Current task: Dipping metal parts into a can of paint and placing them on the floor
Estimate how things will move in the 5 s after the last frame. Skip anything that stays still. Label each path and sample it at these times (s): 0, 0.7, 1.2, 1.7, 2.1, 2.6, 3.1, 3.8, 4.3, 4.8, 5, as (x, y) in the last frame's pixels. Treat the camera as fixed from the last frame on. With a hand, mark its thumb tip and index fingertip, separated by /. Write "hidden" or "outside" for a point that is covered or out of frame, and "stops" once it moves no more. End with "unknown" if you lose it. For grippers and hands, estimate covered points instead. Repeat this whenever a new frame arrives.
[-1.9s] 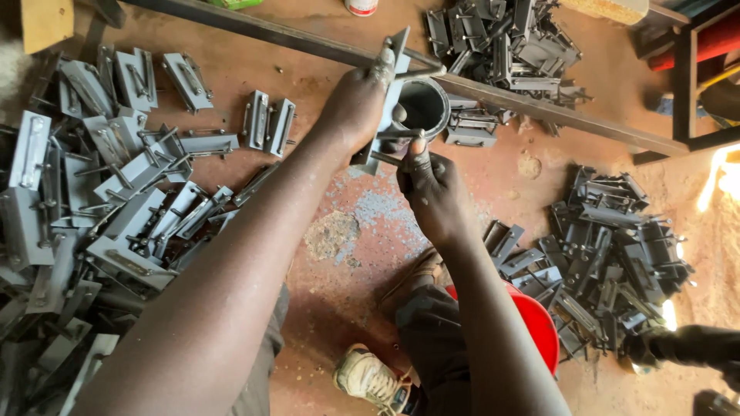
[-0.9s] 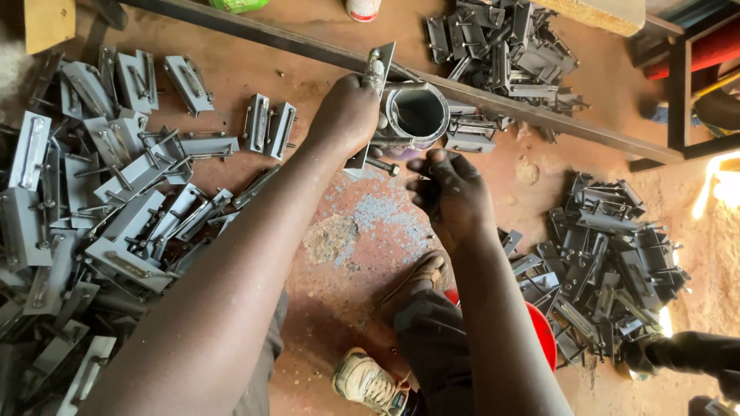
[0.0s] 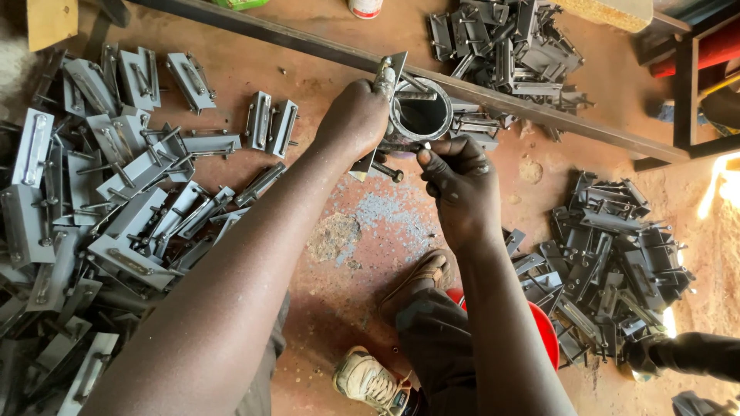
grey metal angle bracket with bolts: (380, 116) (385, 119) (390, 121) (388, 117) (388, 118) (390, 117) (390, 119) (391, 129) (397, 143) (403, 147) (406, 149)
left hand: (389, 69)/(382, 111) (384, 93)/(385, 112) (394, 87)/(386, 106) (387, 86)/(381, 105) (388, 88)/(383, 106) (389, 86)/(384, 109) (391, 89)/(385, 107) (394, 95)/(385, 114) (403, 111)/(398, 130) (418, 115)/(409, 138) (419, 115)/(412, 134)
right hand: (421, 155)/(437, 155) (415, 145)/(420, 175) (423, 140)/(419, 166) (399, 165)/(411, 155) (417, 153)/(423, 165) (410, 157)/(414, 158) (402, 166)/(416, 158) (474, 138)/(451, 138) (458, 148)/(464, 134) (455, 147)/(453, 142) (468, 135)/(447, 166)

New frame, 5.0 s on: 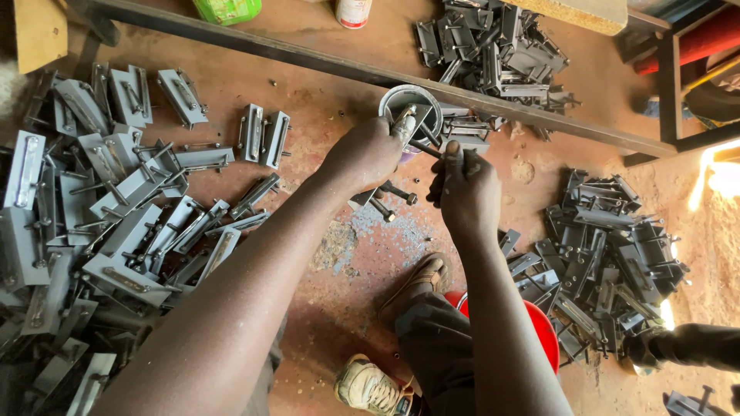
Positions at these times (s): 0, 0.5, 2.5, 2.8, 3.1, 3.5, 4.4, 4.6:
grey metal angle bracket with bolts: (394, 156) (389, 152) (400, 157) (403, 167) (398, 177) (400, 180) (408, 163) (402, 149)
left hand: (405, 123)/(399, 141) (407, 114)/(399, 142) (419, 131)/(408, 148) (418, 135)/(413, 168) (413, 146)/(409, 172) (418, 150)/(415, 173) (424, 119)/(433, 149) (421, 96)/(434, 123)
right hand: (453, 141)/(435, 171) (429, 154)/(453, 139) (559, 239)/(559, 223) (482, 339)/(486, 341) (475, 338)/(475, 344) (442, 346)/(457, 335) (592, 222)/(596, 206) (611, 116)/(586, 108)

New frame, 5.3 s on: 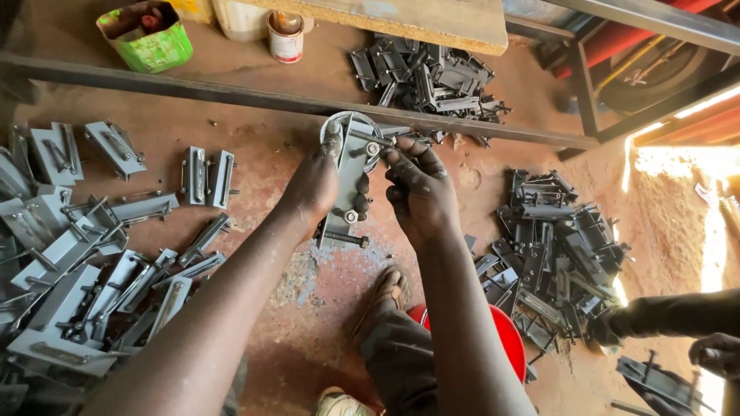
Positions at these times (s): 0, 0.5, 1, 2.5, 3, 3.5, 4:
left hand: (336, 131)/(359, 155) (332, 137)/(359, 166) (331, 134)/(353, 165) (346, 129)/(358, 155) (342, 137)/(356, 163) (348, 142)/(359, 169) (341, 145)/(350, 176)
right hand: (390, 154)/(396, 148) (378, 153)/(387, 156) (378, 150)/(381, 149) (388, 146)/(380, 159) (391, 144)/(382, 163) (402, 138)/(382, 181) (393, 140)/(383, 176)

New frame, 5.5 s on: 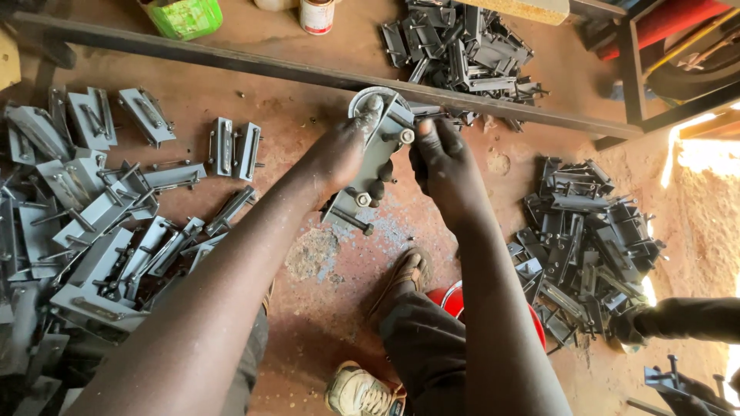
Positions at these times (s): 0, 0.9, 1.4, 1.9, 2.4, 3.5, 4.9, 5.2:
grey metal angle bracket with bolts: (372, 162) (371, 160) (367, 166) (326, 143) (345, 190) hidden hidden (135, 187)
grey metal angle bracket with bolts: hidden hidden hidden hidden hidden hidden (243, 182) (363, 178)
left hand: (379, 121)/(389, 154) (380, 115)/(388, 149) (370, 106)/(375, 138) (325, 95)/(307, 118) (359, 151)/(335, 154) (292, 199)/(285, 200) (241, 176)/(260, 179) (364, 130)/(382, 155)
right hand: (428, 111)/(421, 155) (426, 118)/(416, 149) (429, 123)/(405, 161) (339, 165)/(329, 163) (378, 180)/(392, 205) (325, 259)/(327, 253) (311, 171)/(294, 189) (375, 167)/(379, 179)

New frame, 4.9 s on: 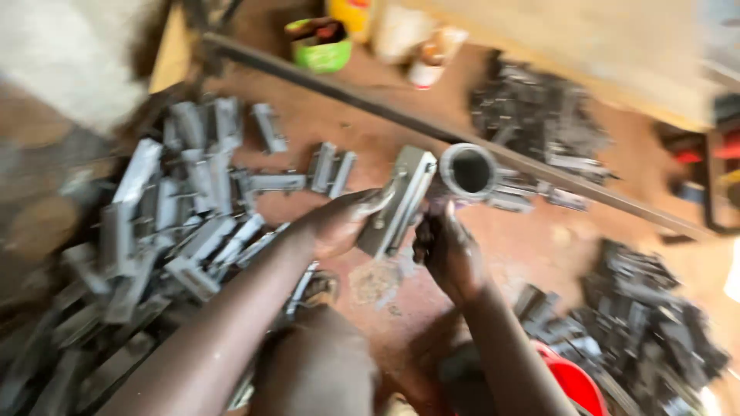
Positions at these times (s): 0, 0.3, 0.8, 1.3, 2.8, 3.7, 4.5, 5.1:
grey metal angle bracket with bolts: (397, 202) (505, 221) (497, 200) (467, 178) (473, 168) (463, 166) (473, 166) (466, 187)
small steel hex nut: hidden hidden hidden hidden (498, 212) (498, 208) (497, 211) (471, 226)
left hand: (399, 197)/(409, 203) (529, 182)/(523, 205) (539, 170)/(505, 171) (473, 127)/(474, 153) (474, 120)/(468, 134) (462, 123)/(458, 139) (484, 122)/(479, 144) (478, 152)/(471, 166)
right hand: (443, 205)/(420, 217) (518, 214)/(513, 225) (542, 210)/(537, 196) (535, 187)/(525, 182) (505, 193)/(490, 218) (496, 210)/(491, 198) (488, 214)/(494, 206) (609, 320)/(603, 332)

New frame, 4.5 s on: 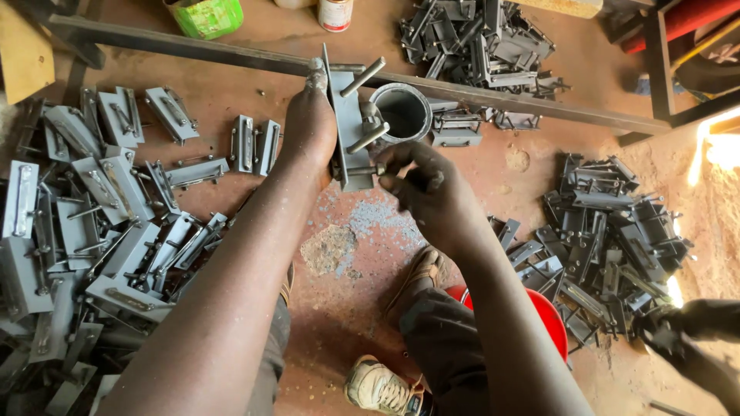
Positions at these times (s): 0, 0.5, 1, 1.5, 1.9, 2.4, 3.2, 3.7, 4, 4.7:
grey metal angle bracket with bolts: (346, 122) (362, 145) (374, 156) (386, 167) (378, 164) (371, 150) (345, 139) (343, 144) (338, 140) (344, 138)
small steel hex nut: (380, 170) (380, 186) (390, 198) (400, 208) (397, 203) (398, 188) (370, 182) (368, 186) (362, 186) (357, 191)
small steel hex nut: hidden hidden hidden hidden hidden hidden (390, 147) (387, 153) (386, 155) (383, 167)
left hand: (333, 68)/(353, 94) (360, 102)/(364, 119) unknown
right hand: (369, 177)/(379, 164) (543, 251)/(540, 263) (449, 359)/(473, 352) (450, 316)/(474, 295) (470, 306)/(481, 293) (530, 291)/(537, 279) (404, 154)/(393, 140) (396, 153)/(396, 145) (380, 165)/(392, 156) (379, 158)/(382, 172)

